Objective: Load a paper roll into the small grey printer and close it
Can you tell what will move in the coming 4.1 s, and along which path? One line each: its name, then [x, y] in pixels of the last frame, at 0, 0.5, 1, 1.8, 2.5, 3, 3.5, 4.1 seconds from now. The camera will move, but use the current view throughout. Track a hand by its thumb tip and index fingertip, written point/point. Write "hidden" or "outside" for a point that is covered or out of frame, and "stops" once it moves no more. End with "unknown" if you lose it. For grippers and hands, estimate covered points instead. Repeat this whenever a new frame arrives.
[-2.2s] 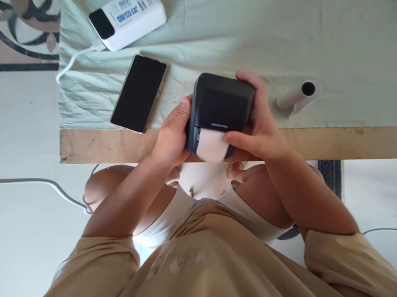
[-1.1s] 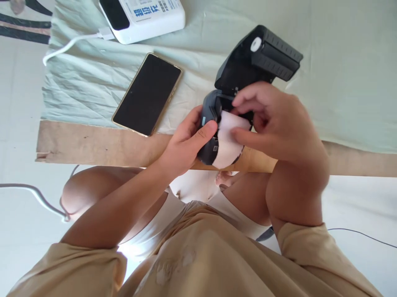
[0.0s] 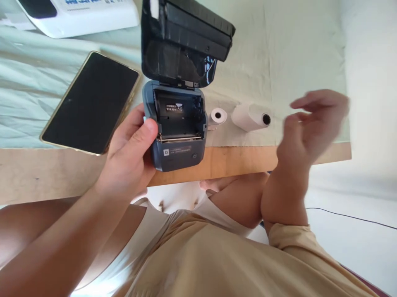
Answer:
small grey printer: [177, 124] [182, 125] [182, 127] [183, 127] [185, 129] [179, 132] [185, 130] [190, 131]
thin white paper roll with wide black core: [251, 118] [255, 118] [244, 120] [267, 109] [263, 104] [188, 123] [190, 135] [193, 136]
left hand: [153, 107]/[171, 101] [160, 109]/[177, 105] [165, 110]/[179, 105] [162, 135]/[172, 110] [171, 115]/[176, 115] [166, 122]/[177, 116] [163, 139]/[175, 119] [190, 157]/[172, 109]
right hand: [283, 124]/[292, 108] [249, 126]/[274, 94] [239, 128]/[257, 92] [268, 107]/[268, 97] [246, 112]/[273, 62] [194, 123]/[188, 131] [187, 155]/[184, 169] [188, 143]/[186, 123]

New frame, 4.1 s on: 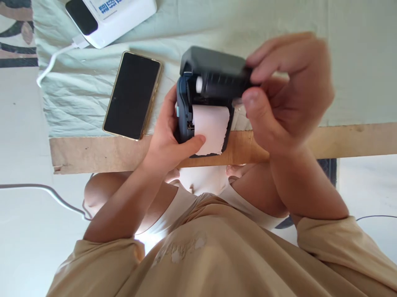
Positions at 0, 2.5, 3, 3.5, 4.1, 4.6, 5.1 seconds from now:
small grey printer: [205, 111] [226, 127] [227, 131] [212, 123] stops
white paper roll with narrow core: [240, 93] [240, 93] [240, 93] [240, 93] [240, 93] [252, 79] [273, 69]
thin white paper roll with wide black core: [211, 117] [229, 121] [232, 134] [305, 68] [298, 72] stops
left hand: [206, 138]/[187, 90] [216, 120]/[215, 112] [221, 125]/[217, 113] [195, 107]/[206, 111] [195, 107]/[208, 112] [190, 108]/[201, 107] [197, 111]/[200, 112]
right hand: [204, 124]/[200, 103] [251, 107]/[242, 108] [234, 138]/[221, 118] [279, 82]/[296, 69] [313, 62]/[341, 41] [236, 94]/[245, 79] [264, 77]/[269, 49]

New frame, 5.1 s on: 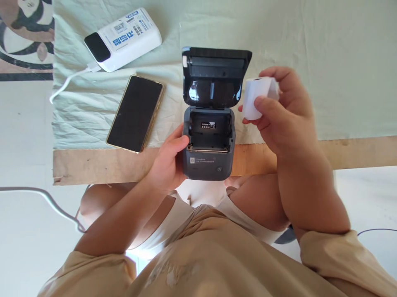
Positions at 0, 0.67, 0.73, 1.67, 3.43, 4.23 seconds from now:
small grey printer: [209, 140] [212, 140] [212, 140] [210, 135] [217, 141] [216, 141]
white paper roll with narrow core: [259, 97] [214, 136] [213, 138] hidden [219, 136] [240, 148]
left hand: [195, 129]/[198, 129] [203, 135]/[202, 123] [201, 134]/[202, 125] [214, 150]/[198, 126] [187, 115]/[206, 129] [209, 133]/[206, 120]
right hand: [254, 100]/[257, 77] [229, 133]/[226, 145] [229, 139]/[226, 150] [226, 147]/[222, 138] [258, 121]/[262, 120] [242, 155]/[238, 130]

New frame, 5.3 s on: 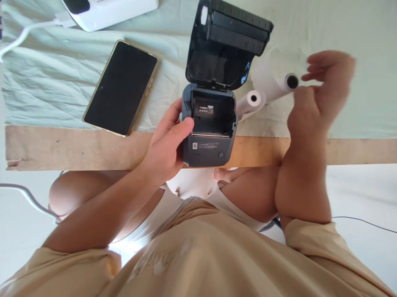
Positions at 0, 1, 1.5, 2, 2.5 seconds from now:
thin white paper roll with wide black core: [278, 86] [291, 78] [290, 81] [242, 118] [222, 119]
left hand: [195, 108]/[197, 103] [196, 111]/[198, 101] [198, 114]/[197, 102] [207, 121]/[200, 98] [208, 122]/[203, 99]
right hand: [293, 91]/[298, 67] [287, 78]/[284, 74] [291, 77]/[283, 74] [238, 133]/[277, 56] [232, 117]/[226, 127]

